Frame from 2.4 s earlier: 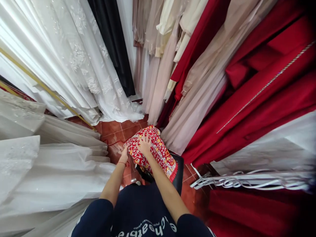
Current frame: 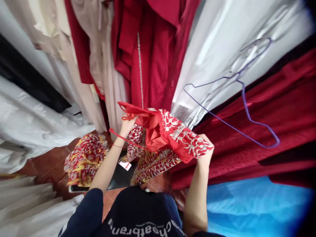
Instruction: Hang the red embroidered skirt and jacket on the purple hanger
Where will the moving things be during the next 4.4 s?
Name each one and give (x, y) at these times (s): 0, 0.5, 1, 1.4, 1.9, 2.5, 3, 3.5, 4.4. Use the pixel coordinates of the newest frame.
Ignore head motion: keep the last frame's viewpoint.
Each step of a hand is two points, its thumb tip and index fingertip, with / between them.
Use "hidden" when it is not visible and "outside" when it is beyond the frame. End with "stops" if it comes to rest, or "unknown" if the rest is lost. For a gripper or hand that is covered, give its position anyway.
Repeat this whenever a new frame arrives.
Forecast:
red embroidered skirt: (160, 142) (180, 130) (186, 134) (181, 131) (181, 130) (193, 131) (205, 133) (207, 135) (231, 136)
purple wire hanger: (232, 105) (232, 105) (232, 105) (232, 105) (232, 105) (232, 105) (232, 105) (236, 101) (234, 97)
left hand: (138, 115)/(136, 115) (171, 99)/(166, 98) (172, 100)/(169, 98) (172, 97)/(169, 94) unknown
right hand: (193, 139)/(196, 142) (232, 143)/(235, 143) (221, 140)/(222, 144) (225, 148)/(215, 132) (214, 136)/(208, 131) (243, 135)/(242, 136) (280, 140)/(282, 137) (289, 146)/(290, 143) outside

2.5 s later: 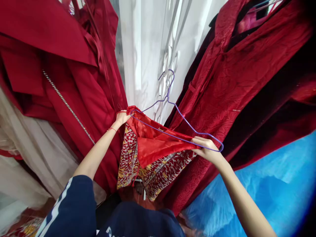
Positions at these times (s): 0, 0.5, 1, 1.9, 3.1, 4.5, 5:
red embroidered skirt: (153, 157) (163, 156) (163, 161) (181, 158) (158, 156) stops
purple wire hanger: (170, 120) (170, 120) (173, 117) (170, 114) (159, 114) (160, 115) (161, 113)
left hand: (133, 114)/(129, 115) (132, 116)/(132, 112) (133, 126)/(135, 120) (127, 125)/(127, 124) (128, 114)/(126, 113) (119, 119)/(118, 121) (121, 120)/(119, 122)
right hand: (189, 147)/(189, 146) (211, 142)/(211, 140) (217, 145)/(217, 143) (239, 128)/(237, 131) (173, 111)/(170, 113) (172, 130)/(169, 124) (153, 128)/(149, 126)

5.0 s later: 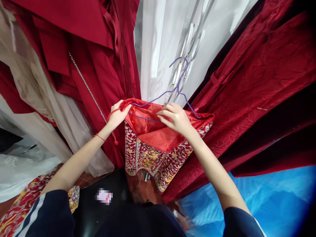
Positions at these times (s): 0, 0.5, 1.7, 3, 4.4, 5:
red embroidered skirt: (158, 144) (156, 145) (162, 137) (162, 138) (171, 138) (161, 138)
purple wire hanger: (172, 103) (173, 102) (176, 104) (178, 101) (177, 94) (175, 98)
left hand: (130, 105)/(129, 107) (124, 104)/(127, 99) (153, 109)/(148, 96) (156, 110)/(153, 116) (150, 103)/(148, 109) (145, 111)/(145, 116)
right hand: (159, 116)/(156, 115) (133, 111)/(139, 100) (186, 135)/(172, 132) (161, 109)/(165, 111) (209, 100)/(209, 103) (190, 106)/(195, 97)

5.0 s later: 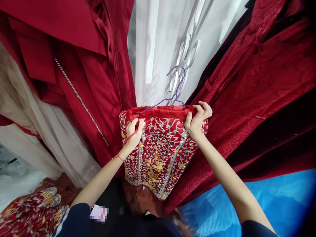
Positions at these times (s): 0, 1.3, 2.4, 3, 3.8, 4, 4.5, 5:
red embroidered skirt: (160, 148) (156, 147) (167, 144) (173, 142) (175, 143) (175, 144) (174, 142) (171, 141)
left hand: (142, 120)/(142, 125) (125, 141)/(133, 143) (149, 119)/(147, 120) (150, 120)/(146, 120) (151, 121)/(151, 120) (153, 121)/(150, 122) (154, 122)/(150, 125) (148, 123)/(147, 116)
right hand: (188, 113)/(192, 104) (149, 120)/(148, 121) (151, 116)/(151, 115) (147, 123)/(148, 122) (149, 119)/(152, 121) (149, 119)/(152, 122) (149, 119)/(148, 120) (148, 119)/(152, 121)

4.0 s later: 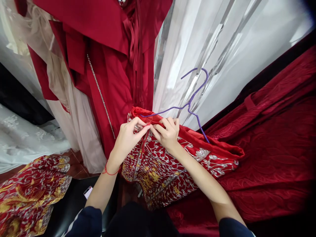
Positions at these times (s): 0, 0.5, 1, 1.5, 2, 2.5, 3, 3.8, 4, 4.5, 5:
red embroidered skirt: (170, 163) (170, 161) (167, 158) (163, 156) (153, 158) (154, 157) (157, 159) (157, 155) (156, 157) (156, 158) (162, 154)
left hand: (151, 127)/(148, 127) (152, 128)/(148, 131) (147, 128)/(148, 120) (141, 126)/(138, 114) (151, 123)/(153, 123) (161, 78)/(160, 81) (153, 105)/(155, 101) (159, 91)/(163, 96) (158, 102)/(162, 106) (160, 114)/(158, 117) (160, 114)/(158, 117)
right hand: (151, 124)/(154, 128) (150, 124)/(150, 125) (149, 123)/(154, 127) (156, 118)/(155, 112) (150, 122)/(152, 120) (150, 118)/(156, 115) (154, 116)/(155, 118) (155, 115)/(156, 119) (155, 116)/(156, 119) (160, 121)/(160, 117) (139, 143)/(138, 149)

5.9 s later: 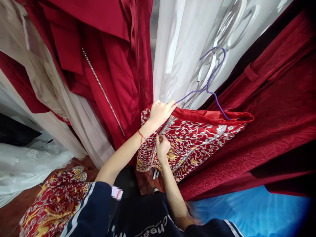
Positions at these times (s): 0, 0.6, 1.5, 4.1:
red embroidered skirt: (183, 138) (181, 139) (183, 136) (193, 133)
left hand: (177, 104)/(172, 105) (176, 104)/(170, 106) (162, 116)/(161, 107) (157, 141)/(155, 145)
right hand: (157, 134)/(157, 136) (157, 135)/(156, 138) (157, 138)/(156, 142) (171, 121)/(167, 118)

